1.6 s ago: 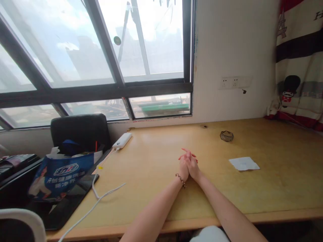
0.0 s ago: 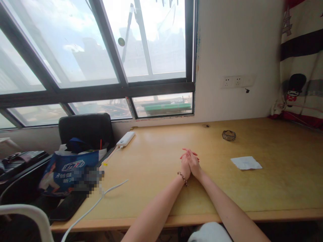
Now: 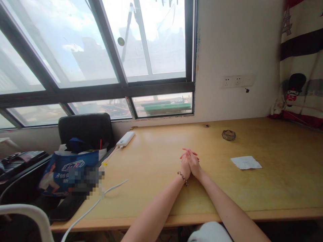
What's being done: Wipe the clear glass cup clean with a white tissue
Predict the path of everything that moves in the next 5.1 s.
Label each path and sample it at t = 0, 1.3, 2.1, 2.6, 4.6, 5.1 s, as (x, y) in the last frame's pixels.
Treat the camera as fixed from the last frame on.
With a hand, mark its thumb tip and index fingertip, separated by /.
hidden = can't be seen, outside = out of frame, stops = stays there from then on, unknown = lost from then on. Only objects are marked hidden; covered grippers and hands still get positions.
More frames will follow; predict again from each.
clear glass cup: (229, 135) (229, 135) (229, 135) (229, 135) (230, 133) (203, 130)
white tissue: (246, 163) (246, 163) (246, 163) (246, 163) (185, 162) (183, 164)
left hand: (191, 153)/(196, 155) (191, 152)/(196, 156) (190, 151)/(196, 156) (191, 153)/(195, 151) (237, 141)/(236, 135) (203, 134)/(204, 134)
right hand: (187, 152)/(183, 150) (188, 153)/(183, 151) (187, 153)/(183, 150) (188, 153)/(184, 149) (181, 170)/(182, 171) (185, 169)/(181, 169)

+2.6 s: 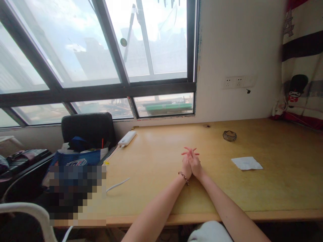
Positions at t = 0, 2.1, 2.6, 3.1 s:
clear glass cup: (230, 136) (231, 133) (204, 130) (158, 137)
white tissue: (247, 163) (187, 161) (185, 163) (182, 164)
left hand: (192, 152)/(196, 150) (238, 141)/(237, 135) (204, 134)/(205, 134) (157, 141)/(158, 143)
right hand: (189, 153)/(185, 148) (182, 169)/(183, 171) (186, 169)/(182, 168) (185, 168)/(182, 169)

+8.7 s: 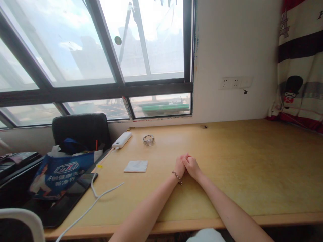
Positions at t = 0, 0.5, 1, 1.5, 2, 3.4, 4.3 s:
white tissue: (136, 166) (136, 166) (136, 166) (136, 166) (136, 166) (184, 155) (189, 155)
left hand: (189, 153)/(193, 161) (188, 154)/(192, 162) (188, 156)/(191, 163) (188, 156)/(191, 162) (170, 151)/(162, 147) (178, 150)/(179, 152) (185, 154)/(185, 151)
right hand: (183, 156)/(184, 168) (185, 157)/(184, 166) (187, 156)/(187, 164) (188, 155)/(188, 163) (194, 151)/(192, 156) (190, 153)/(193, 149) (190, 155)/(189, 152)

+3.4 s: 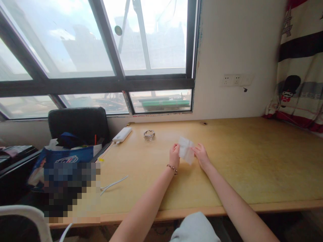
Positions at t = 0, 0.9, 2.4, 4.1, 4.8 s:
clear glass cup: (149, 135) (149, 135) (151, 134) (185, 143) (191, 147)
white tissue: (186, 149) (190, 149) (188, 153) (194, 150) (193, 155)
left hand: (180, 144)/(181, 147) (187, 149)/(186, 145) (154, 138)/(154, 135) (187, 148)/(185, 148) (193, 154)/(190, 152)
right hand: (192, 147)/(194, 143) (192, 149)/(191, 147) (191, 150)/(192, 154) (200, 142)/(190, 143) (194, 148)/(193, 152)

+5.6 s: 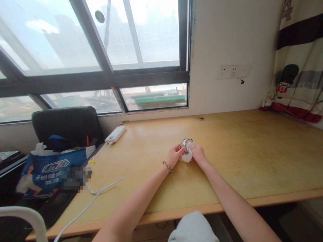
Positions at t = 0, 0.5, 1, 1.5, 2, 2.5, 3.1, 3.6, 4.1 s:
left hand: (186, 148)/(186, 149) (181, 144)/(187, 145) (180, 143)/(188, 147) (184, 146)/(189, 145) (178, 143)/(187, 145) (185, 147)/(189, 148) (185, 146)/(190, 147) (183, 145)/(188, 147) (180, 143)/(187, 146)

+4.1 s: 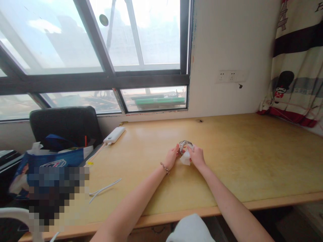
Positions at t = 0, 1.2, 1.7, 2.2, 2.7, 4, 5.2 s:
clear glass cup: (185, 147) (185, 156) (186, 148) (187, 149) (178, 143) (183, 145) (185, 142)
white tissue: (186, 157) (185, 147) (191, 152) (191, 142) (199, 141) (185, 144) (185, 144)
left hand: (178, 145)/(186, 148) (182, 149)/(186, 153) (186, 152)/(187, 146) (188, 154)/(186, 151) (181, 148)/(179, 147) (184, 149)/(184, 149) (183, 150)/(184, 146)
right hand: (188, 147)/(188, 149) (186, 149)/(183, 148) (189, 146)/(187, 149) (191, 145)/(192, 148) (195, 144)/(195, 147) (181, 150)/(181, 148) (194, 142)/(190, 141)

